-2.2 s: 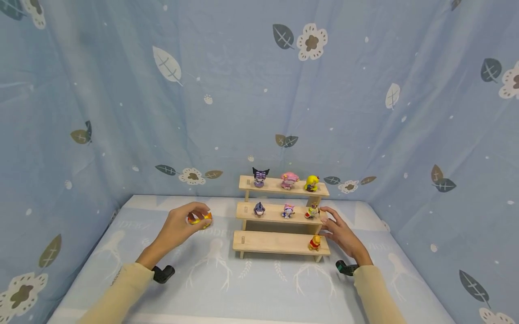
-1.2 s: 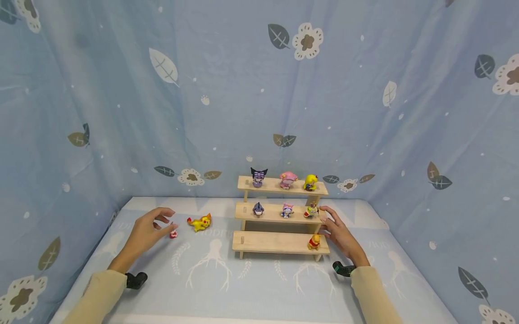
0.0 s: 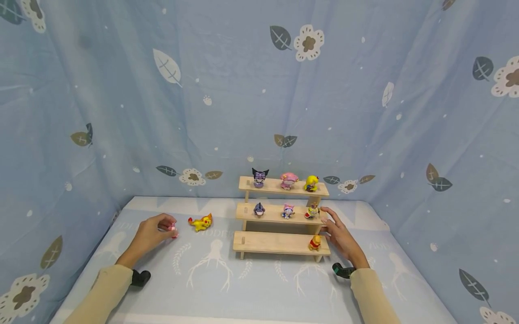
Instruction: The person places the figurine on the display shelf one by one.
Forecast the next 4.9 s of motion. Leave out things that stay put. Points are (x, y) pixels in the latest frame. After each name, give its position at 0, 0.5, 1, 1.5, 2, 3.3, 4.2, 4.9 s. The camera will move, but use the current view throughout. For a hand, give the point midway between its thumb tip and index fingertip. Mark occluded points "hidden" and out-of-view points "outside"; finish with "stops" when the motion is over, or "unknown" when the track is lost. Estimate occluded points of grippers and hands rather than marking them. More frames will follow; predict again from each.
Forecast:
small pink piglet figurine: (174, 231) (173, 229) (177, 231) (191, 231) (202, 232) (246, 236) (280, 240) (289, 240)
left hand: (173, 228) (170, 224) (174, 226) (191, 226) (203, 228) (248, 234) (283, 238) (291, 239)

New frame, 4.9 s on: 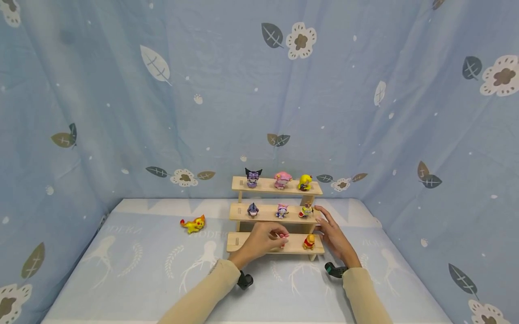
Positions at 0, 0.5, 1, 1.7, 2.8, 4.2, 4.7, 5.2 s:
left hand: (286, 239) (285, 238) (277, 233) (228, 222) (202, 222) (195, 219) (196, 216) (200, 217)

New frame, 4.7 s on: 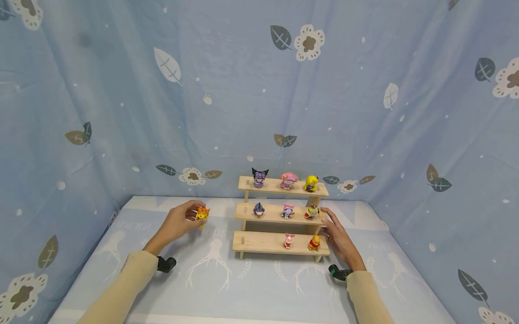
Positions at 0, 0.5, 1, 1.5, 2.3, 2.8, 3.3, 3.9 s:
yellow and orange cat figurine: (202, 214) (205, 215) (208, 218) (215, 222) (234, 228) (245, 232) (256, 236) (261, 238)
left hand: (203, 214) (207, 215) (210, 218) (217, 222) (236, 229) (247, 234) (257, 238) (263, 240)

